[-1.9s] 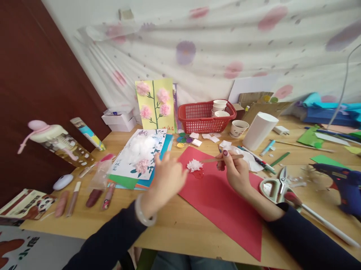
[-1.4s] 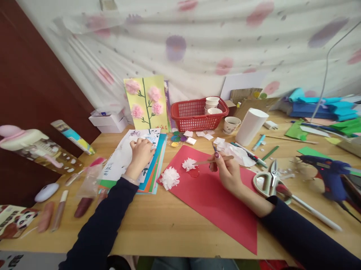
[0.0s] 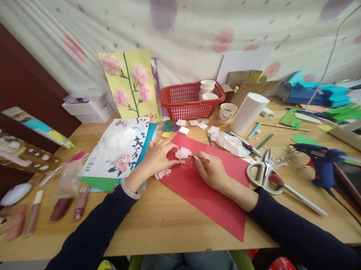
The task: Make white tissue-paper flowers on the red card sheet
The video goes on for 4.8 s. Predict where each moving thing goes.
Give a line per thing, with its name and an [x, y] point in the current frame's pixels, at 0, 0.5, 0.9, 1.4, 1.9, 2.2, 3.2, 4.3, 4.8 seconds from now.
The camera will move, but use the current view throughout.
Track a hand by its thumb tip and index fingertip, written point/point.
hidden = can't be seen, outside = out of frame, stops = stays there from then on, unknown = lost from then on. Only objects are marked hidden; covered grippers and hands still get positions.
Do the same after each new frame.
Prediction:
wooden stick: [200, 158] [192, 161] [197, 159] [186, 164] [182, 162] [191, 166] [194, 158] [206, 154] [205, 155]
left hand: [179, 160]/[178, 150] [179, 168]/[176, 144] [179, 168]/[176, 145] [178, 167]/[177, 145] [177, 166]/[176, 146] [179, 168]/[176, 146] [178, 168]/[176, 147] [122, 139]/[124, 140] [128, 154]/[130, 149]
right hand: [194, 157]/[191, 161] [190, 162]/[189, 165] [194, 159]/[192, 165] [186, 166]/[186, 169] [181, 171]/[181, 173] [191, 166]/[189, 169] [192, 159]/[191, 165] [214, 139]/[214, 148] [213, 139]/[214, 149]

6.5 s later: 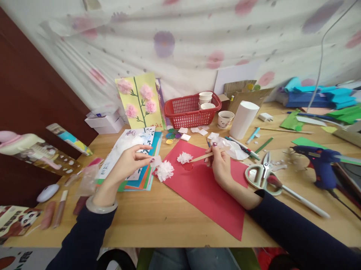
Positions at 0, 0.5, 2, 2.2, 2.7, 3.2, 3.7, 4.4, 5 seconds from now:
wooden stick: [205, 156] [217, 151] [203, 157] [202, 157] [212, 154] [208, 155] [202, 156] [215, 150] [212, 152]
small white tissue square: [156, 161] [198, 159] hidden hidden hidden hidden hidden hidden hidden
left hand: [154, 161]/[152, 149] [194, 158]/[194, 153] [185, 173]/[179, 157] [185, 172]/[179, 157] [185, 172]/[179, 156] [185, 172]/[179, 156] [185, 172]/[180, 158] [142, 150]/[145, 149] [133, 151]/[131, 152]
right hand: [213, 143]/[207, 154] [228, 136]/[220, 149] [197, 152]/[198, 162] [197, 154]/[198, 164] [207, 147]/[201, 155] [204, 146]/[202, 158] [198, 151]/[197, 162] [216, 139]/[210, 151] [214, 140]/[208, 152]

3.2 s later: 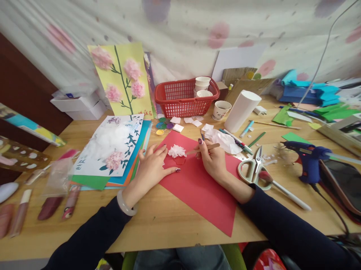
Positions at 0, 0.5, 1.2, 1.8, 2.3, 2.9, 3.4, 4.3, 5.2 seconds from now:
wooden stick: [203, 149] [196, 150] [210, 143] [208, 146] [202, 149] [201, 152] [196, 153] [199, 154] [192, 157]
small white tissue square: hidden hidden hidden [119, 138] [165, 157] [180, 152] [180, 151] hidden hidden
left hand: [176, 166]/[171, 149] [176, 166]/[171, 150] [126, 142]/[130, 140] [115, 143]/[112, 144] [162, 158]/[159, 157] [174, 154]/[177, 154] [175, 161]/[174, 141] [175, 170]/[171, 142] [175, 169]/[172, 143]
right hand: [200, 140]/[195, 151] [192, 145]/[190, 156] [214, 131]/[205, 144] [211, 133]/[203, 146] [202, 139]/[195, 151] [200, 142]/[191, 155] [189, 150]/[186, 159] [194, 146]/[190, 156] [185, 155]/[187, 163]

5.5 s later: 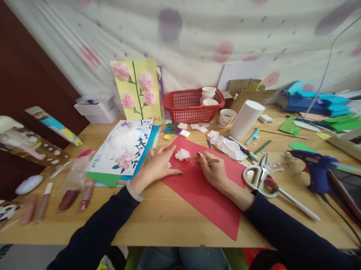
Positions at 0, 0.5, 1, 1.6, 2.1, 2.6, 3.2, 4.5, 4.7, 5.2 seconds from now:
wooden stick: [203, 160] [213, 153] [212, 153] [214, 157] [209, 158] [203, 159] [204, 160] [207, 156] stops
small white tissue square: hidden hidden hidden [186, 168] [185, 158] [186, 155] hidden hidden hidden hidden
left hand: [182, 172]/[177, 147] [122, 140]/[125, 139] unknown
right hand: [199, 154]/[195, 163] [214, 144]/[204, 153] [213, 143]/[205, 154] [214, 146]/[204, 159] [206, 150]/[197, 160] [196, 154]/[195, 164] [199, 153]/[196, 163] [206, 147]/[199, 159] [200, 151]/[196, 163] [202, 149]/[197, 161]

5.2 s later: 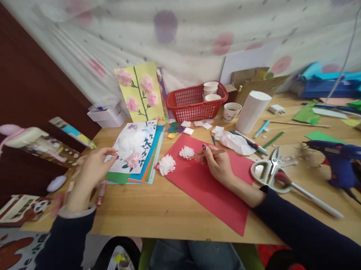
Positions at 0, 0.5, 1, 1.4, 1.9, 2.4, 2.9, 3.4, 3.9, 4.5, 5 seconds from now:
wooden stick: [209, 154] [210, 153] [224, 147] [216, 147] [210, 150] [209, 150] [212, 146] [216, 145] [212, 149] [213, 148] [220, 145]
small white tissue square: hidden hidden [205, 158] [197, 154] hidden hidden hidden hidden hidden hidden hidden
right hand: [203, 146]/[200, 158] [206, 145]/[202, 157] [234, 131]/[224, 147] [214, 137]/[208, 151] [207, 141]/[203, 153] [206, 141]/[201, 153] [210, 137]/[204, 149] [216, 135]/[208, 148] [208, 139]/[205, 152] [212, 139]/[206, 152] [221, 133]/[216, 147]

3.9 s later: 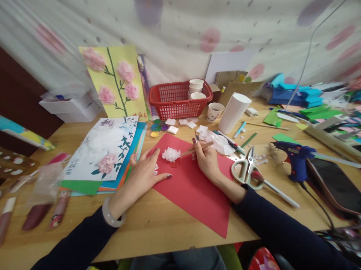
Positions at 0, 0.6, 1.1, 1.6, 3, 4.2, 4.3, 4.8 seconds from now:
wooden stick: [197, 149] [199, 149] [205, 146] [204, 147] [206, 148] [201, 150] stops
left hand: [167, 172]/[161, 150] [168, 173]/[162, 150] [87, 144]/[92, 142] unknown
right hand: [194, 139]/[190, 152] [197, 140]/[191, 153] [206, 133]/[201, 147] [205, 134]/[198, 146] [209, 136]/[197, 150] [202, 139]/[192, 153] [202, 139]/[193, 153] [203, 135]/[195, 149]

